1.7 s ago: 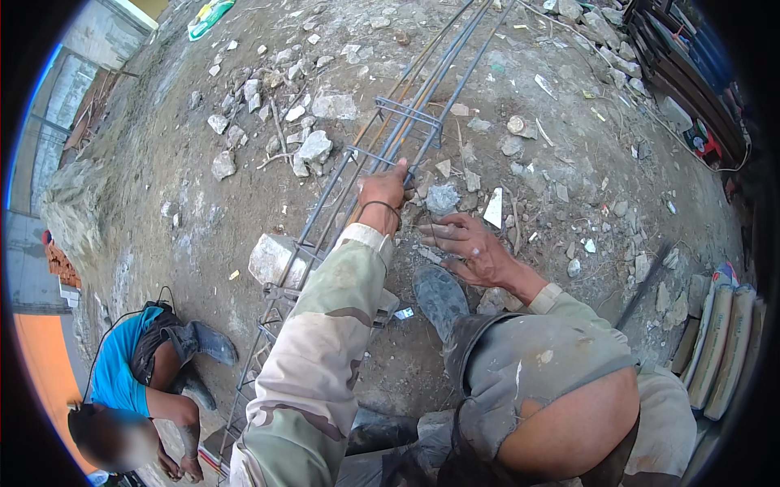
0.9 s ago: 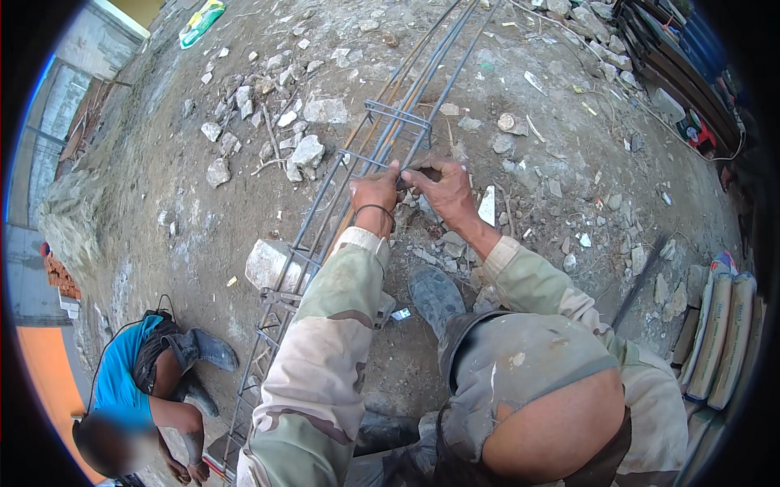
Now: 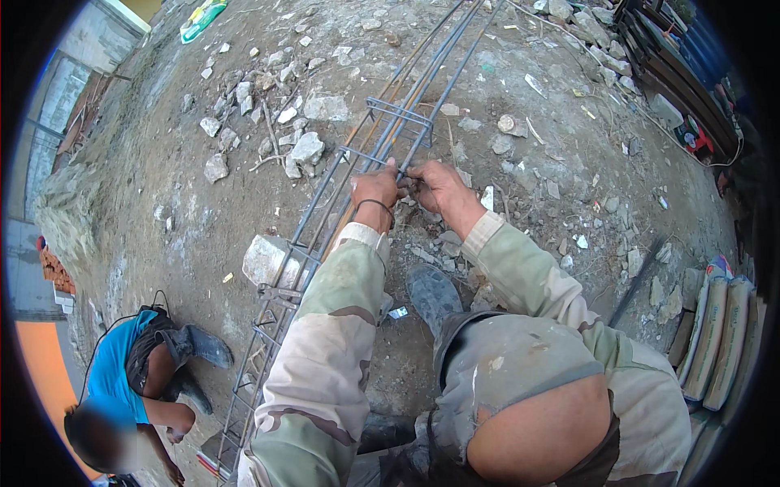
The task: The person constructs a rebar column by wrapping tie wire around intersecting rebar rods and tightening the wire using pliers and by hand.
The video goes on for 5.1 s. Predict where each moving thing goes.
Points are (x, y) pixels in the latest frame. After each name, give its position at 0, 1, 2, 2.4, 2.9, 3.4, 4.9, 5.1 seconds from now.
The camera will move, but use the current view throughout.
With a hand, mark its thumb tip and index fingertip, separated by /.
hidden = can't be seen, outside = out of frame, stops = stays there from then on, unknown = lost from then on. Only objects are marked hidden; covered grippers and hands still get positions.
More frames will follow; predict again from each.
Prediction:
long steel pincer pliers: (288, 296) (288, 296) (288, 296) (288, 296) (288, 296) (304, 295) (451, 179) (452, 178)
thin tie wire piece: (403, 180) (401, 174) (410, 174) (415, 170) (405, 173) (405, 173) (417, 169) (420, 167)
left hand: (394, 157)/(399, 171) (386, 154)/(394, 173) (400, 157)/(404, 176) (402, 158)/(404, 176) (334, 193)/(338, 195) (255, 281)/(260, 267) (407, 159)/(402, 170) (409, 156)/(408, 170)
right hand: (409, 167)/(403, 164) (405, 164)/(405, 162) (417, 186)/(418, 171) (420, 161)/(421, 164) (390, 226)/(397, 220) (358, 300)/(345, 280) (501, 196)/(498, 178) (502, 188)/(506, 182)

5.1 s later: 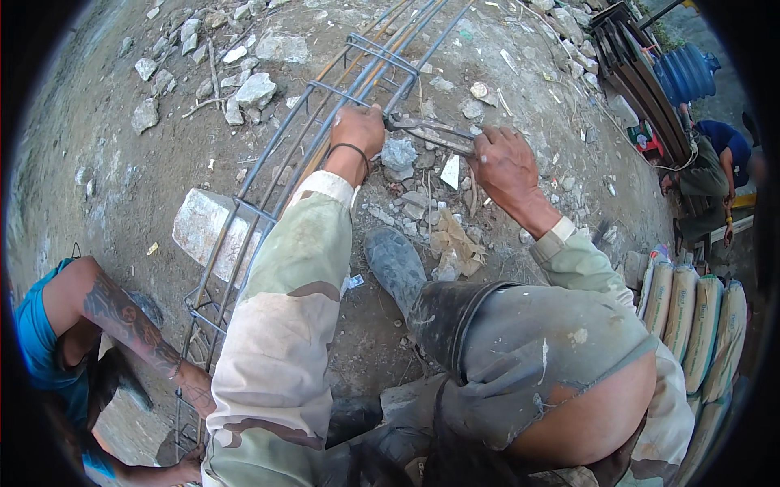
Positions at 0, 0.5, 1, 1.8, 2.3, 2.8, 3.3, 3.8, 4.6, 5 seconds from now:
long steel pincer pliers: (435, 133) (415, 80) (444, 146) (441, 136) (454, 148) (443, 123) (448, 138) (449, 174) (415, 218) (371, 209)
left hand: (376, 106)/(369, 123) (374, 108)/(369, 124) (372, 109)/(366, 124) (366, 107)/(370, 135) (366, 99)/(372, 137) (358, 96)/(368, 135) (359, 96)/(364, 133) (381, 137)/(362, 120) (366, 191)/(375, 167) (342, 219)/(337, 210)
right hand: (478, 152)/(482, 146) (442, 60)/(441, 40) (462, 177)/(467, 175) (480, 164)/(492, 155) (483, 148)/(491, 176) (492, 141)/(495, 115) (487, 162)/(497, 154) (481, 183)/(487, 212) (454, 239)/(439, 255) (412, 247)/(408, 256)

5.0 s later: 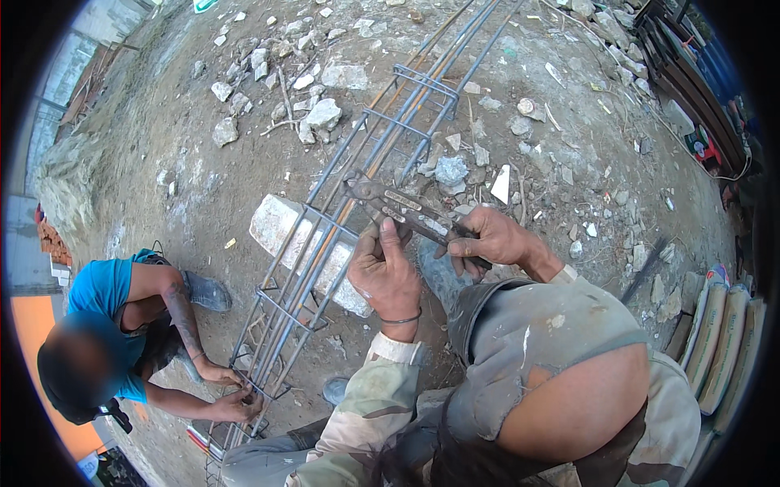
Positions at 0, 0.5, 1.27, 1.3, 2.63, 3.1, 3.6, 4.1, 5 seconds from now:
long steel pincer pliers: (407, 213) (357, 227) (337, 273) (330, 278) (359, 264) stops
thin tie wire piece: hidden hidden (259, 167) (257, 171) (331, 168) (370, 120) (366, 91) (373, 95) (346, 113)
left hand: (388, 222)/(388, 215) (286, 224)/(286, 212) (257, 180)/(265, 178) (264, 181)/(273, 179) (326, 156)/(319, 148) (382, 137)/(386, 132) (345, 137)/(352, 136) (366, 118)/(367, 123) (372, 119)/(371, 119)
right hand: (448, 250)/(450, 259) (402, 248)/(370, 248) (399, 276)/(367, 244) (396, 277)/(364, 249) (335, 173)/(340, 175) (369, 117)/(373, 112) (375, 108)/(383, 103) (374, 109)/(379, 100) (344, 103)/(343, 98)

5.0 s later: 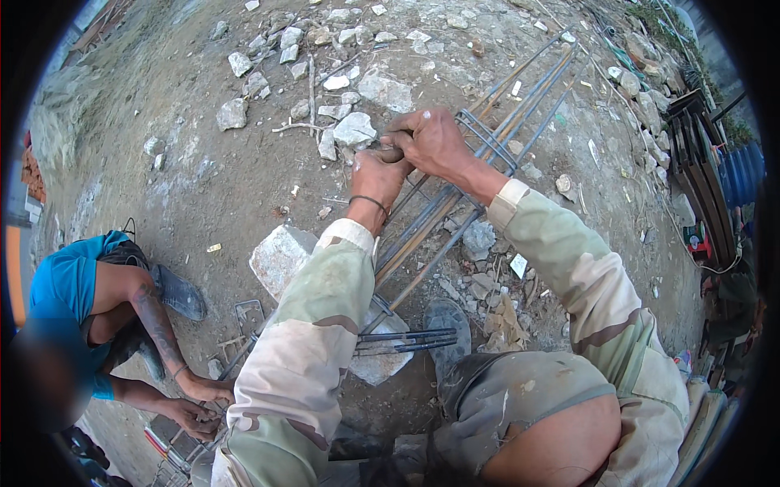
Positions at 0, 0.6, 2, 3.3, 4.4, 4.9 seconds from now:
thin tie wire piece: (390, 146) (407, 136) (422, 146) (409, 138) (407, 147) hidden
left hand: (416, 161)/(413, 159) (414, 152)/(407, 153) (414, 145)/(411, 148) (414, 153)/(413, 150) (399, 143)/(398, 146) (377, 137)/(379, 133)
right hand: (394, 136)/(393, 129) (409, 134)/(418, 130) (443, 154)/(437, 146) (446, 122)/(432, 116) (431, 145)/(415, 128) (384, 185)/(378, 173)

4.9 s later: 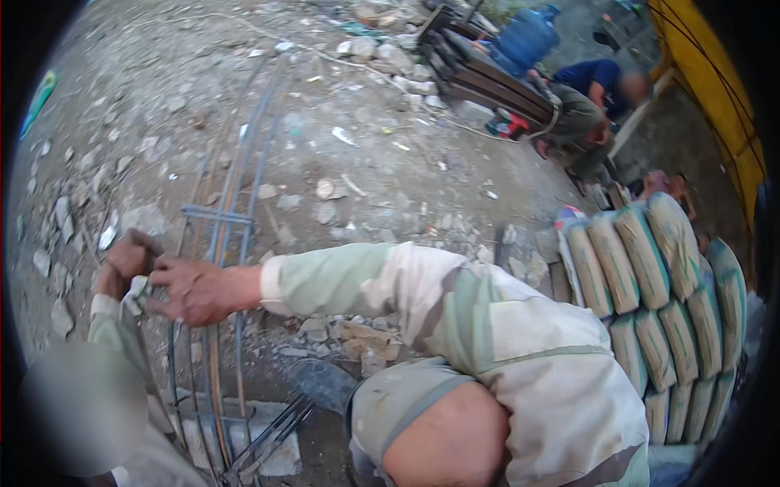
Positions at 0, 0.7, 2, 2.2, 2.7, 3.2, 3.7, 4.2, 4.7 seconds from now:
long steel pincer pliers: (268, 441) (268, 441) (268, 441) (268, 441) (268, 441) (268, 441) (255, 457) (237, 355) (210, 335)
left hand: (166, 253)/(165, 248) (172, 208)/(165, 201) (118, 301)/(119, 293) (105, 379)/(104, 359) outside outside outside outside outside
right hand: (179, 304)/(169, 296) (175, 272)/(178, 267) (185, 228)/(191, 228) (184, 221)/(181, 232) (189, 247)/(186, 238) (188, 227)/(197, 222) (303, 398)/(270, 390) (279, 355)/(271, 338) (282, 292)/(280, 262)

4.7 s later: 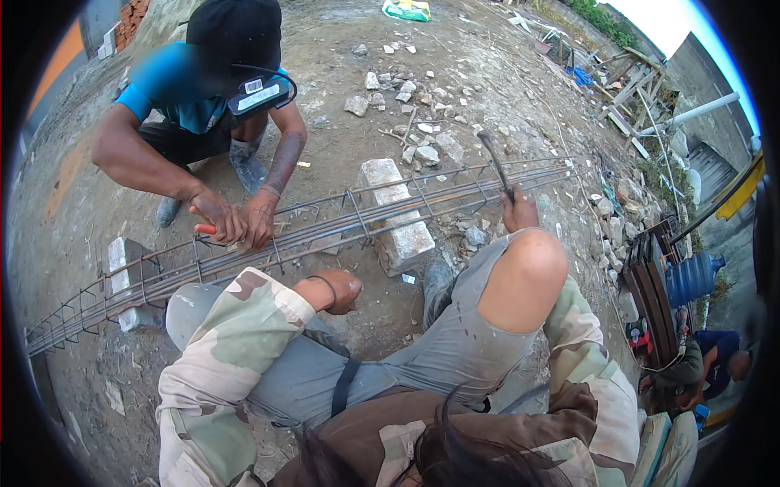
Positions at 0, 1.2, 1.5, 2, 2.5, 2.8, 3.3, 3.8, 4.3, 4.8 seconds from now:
long steel pincer pliers: (497, 164) (477, 127) (489, 159) (517, 172) (474, 155) (466, 157) (463, 153) (456, 161) (463, 159) (477, 159)
left hand: (357, 308)/(348, 295) (439, 281)/(428, 279) (458, 263)/(444, 276) (525, 197)/(523, 203) (498, 188)/(497, 188) (502, 181)/(502, 179) (493, 176)/(493, 175) (493, 176)/(493, 177) (495, 180)/(495, 181) (490, 176)/(491, 177)
right hand: (506, 195)/(512, 191) (495, 114)/(491, 114) (511, 153)/(518, 158) (536, 155)/(538, 156) (483, 130)/(479, 133) (473, 130)/(470, 133) (463, 124)/(460, 125) (450, 138)/(444, 138) (467, 137)/(465, 126) (485, 142)/(486, 133)

